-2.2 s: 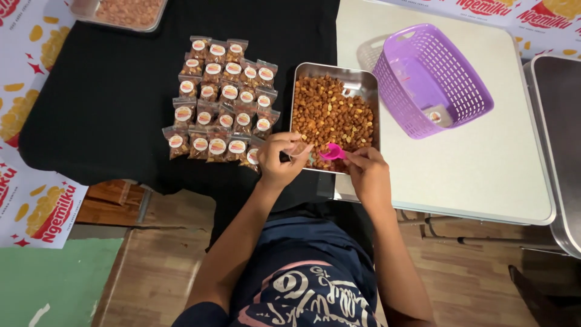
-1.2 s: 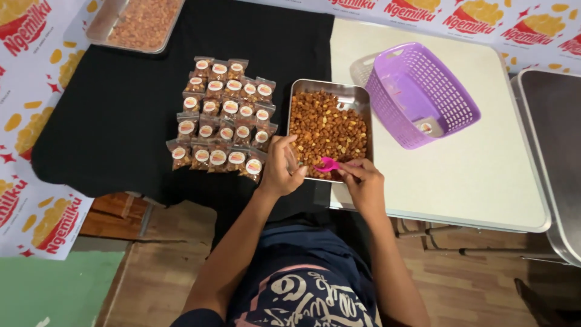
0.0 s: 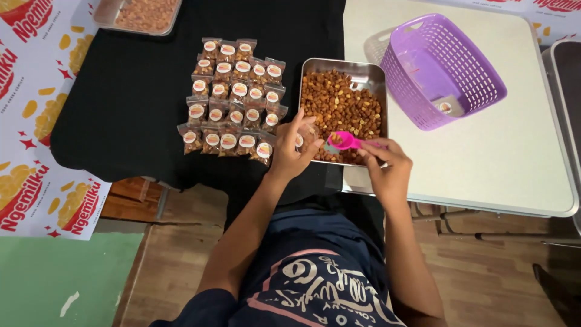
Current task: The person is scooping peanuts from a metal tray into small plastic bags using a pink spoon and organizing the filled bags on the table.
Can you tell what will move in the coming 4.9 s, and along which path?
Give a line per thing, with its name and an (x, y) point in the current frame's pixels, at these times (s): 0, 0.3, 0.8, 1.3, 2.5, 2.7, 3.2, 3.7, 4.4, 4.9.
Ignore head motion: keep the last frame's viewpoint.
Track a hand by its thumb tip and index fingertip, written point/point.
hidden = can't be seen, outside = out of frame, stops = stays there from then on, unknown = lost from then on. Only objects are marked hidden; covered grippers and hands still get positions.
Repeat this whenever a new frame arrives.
pink plastic spoon: (350, 142) (347, 134) (331, 135) (338, 130) (331, 145) (331, 146) (339, 152) (332, 145) (333, 142) (340, 130)
small clear plastic bag: (305, 139) (306, 141) (305, 141) (301, 136) (296, 131) (295, 131) (296, 132) (295, 131) (298, 132) (301, 134)
left hand: (320, 140)/(300, 108) (326, 145)/(305, 111) (328, 145)/(307, 114) (311, 140)/(298, 113) (304, 142)/(291, 112) (302, 141)/(291, 112) (303, 136)/(294, 111) (304, 139)/(287, 111) (309, 137)/(295, 110) (313, 137)/(300, 110)
right hand: (360, 151)/(359, 143) (358, 143)/(356, 135) (344, 141)/(337, 147) (347, 135)/(354, 150) (341, 155)/(339, 151) (337, 155)/(337, 152) (346, 159)/(346, 157) (337, 154)/(337, 152) (343, 153)/(340, 149) (348, 141)/(350, 137)

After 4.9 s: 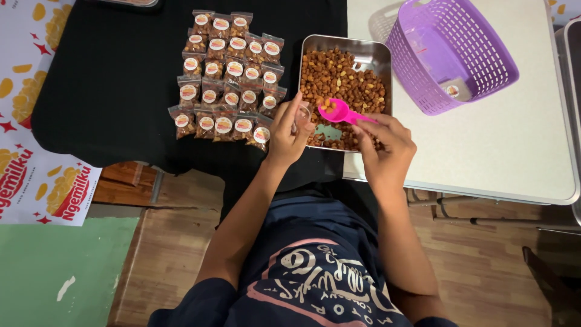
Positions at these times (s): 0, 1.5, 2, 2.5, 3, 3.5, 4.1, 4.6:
pink plastic spoon: (344, 114) (351, 121) (342, 137) (330, 130) (334, 131) (344, 125) (337, 121) (330, 120)
left hand: (314, 121)/(301, 92) (301, 121)/(297, 93) (298, 121)/(292, 93) (289, 126)/(287, 93) (308, 124)/(293, 94) (310, 126)/(300, 94) (317, 130)/(306, 102) (318, 130)/(308, 102)
right hand: (352, 125)/(354, 121) (359, 130)/(359, 131) (347, 141)/(347, 134) (334, 138)/(333, 134) (340, 139)/(339, 134) (352, 135)/(353, 130) (348, 131)/(349, 127) (344, 129)/(336, 135)

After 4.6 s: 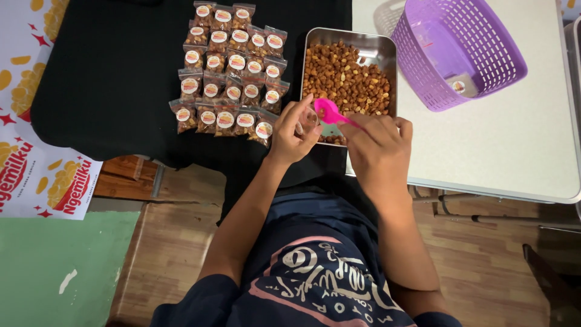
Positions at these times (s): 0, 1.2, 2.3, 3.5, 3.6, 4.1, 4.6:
pink plastic spoon: (334, 115) (353, 122) (327, 124) (351, 119) (351, 119) (349, 109) (335, 108)
small clear plastic bag: (307, 121) (300, 110) (301, 110) (302, 111) stops
left hand: (321, 125)/(311, 96) (298, 115)/(296, 89) (309, 113)/(304, 87) (318, 118)/(300, 88) (318, 118)/(300, 89) (319, 116)/(305, 89) (322, 117)/(307, 90)
right hand: (348, 125)/(340, 131) (361, 131)/(361, 131) (334, 135)/(333, 129) (355, 130)/(357, 125) (356, 129)/(357, 124) (356, 121)/(358, 115) (347, 119)/(340, 121)

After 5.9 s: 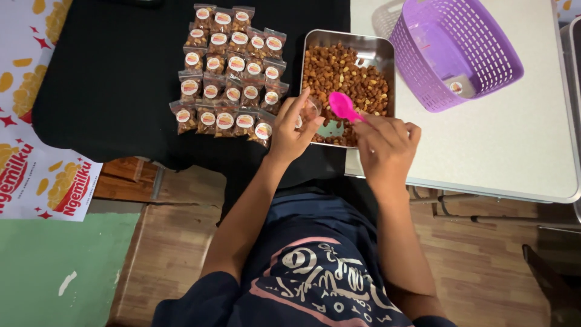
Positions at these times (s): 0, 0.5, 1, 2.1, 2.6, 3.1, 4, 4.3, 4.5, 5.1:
pink plastic spoon: (347, 110) (360, 119) (362, 122) (368, 131) (381, 116) (386, 123) (367, 118) stops
small clear plastic bag: (308, 113) (325, 113) (310, 103) (290, 109) (291, 115) (282, 115) (291, 118) stops
left hand: (320, 118)/(307, 90) (338, 123)/(330, 79) (325, 114)/(314, 81) (293, 113)/(291, 94) (316, 124)/(285, 93) (293, 115)/(280, 99) (305, 118)/(297, 101) (308, 121)/(286, 94) (301, 117)/(284, 93) (311, 125)/(285, 101)
right hand: (361, 123)/(355, 127) (369, 131)/(368, 132) (369, 134)/(370, 132) (375, 135)/(377, 133) (394, 129)/(393, 118) (397, 131)/(395, 125) (383, 123)/(378, 118) (380, 121)/(375, 116) (383, 120)/(379, 116) (373, 117)/(371, 112)

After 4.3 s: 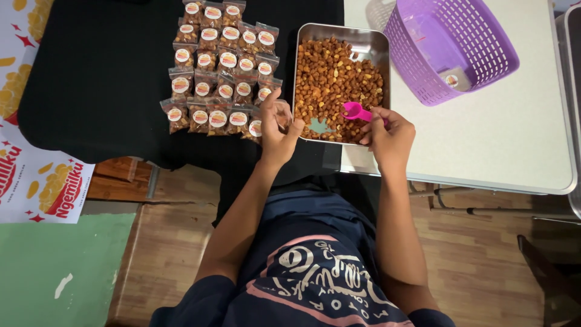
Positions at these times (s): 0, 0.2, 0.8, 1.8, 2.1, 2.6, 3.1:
pink plastic spoon: (360, 113) (363, 114) (360, 111) (355, 109) (353, 108) (350, 105) (332, 104)
left hand: (302, 118)/(279, 91) (295, 114)/(278, 90) (306, 122)/(278, 98) (297, 116)/(282, 96) (301, 117)/(282, 96) (305, 116)/(287, 96) (310, 119)/(293, 97)
right hand: (375, 117)/(370, 112) (379, 116)/(374, 111) (368, 112)/(366, 107) (371, 110)/(365, 106) (369, 111)/(363, 106) (373, 110)/(366, 103) (358, 109)/(350, 100)

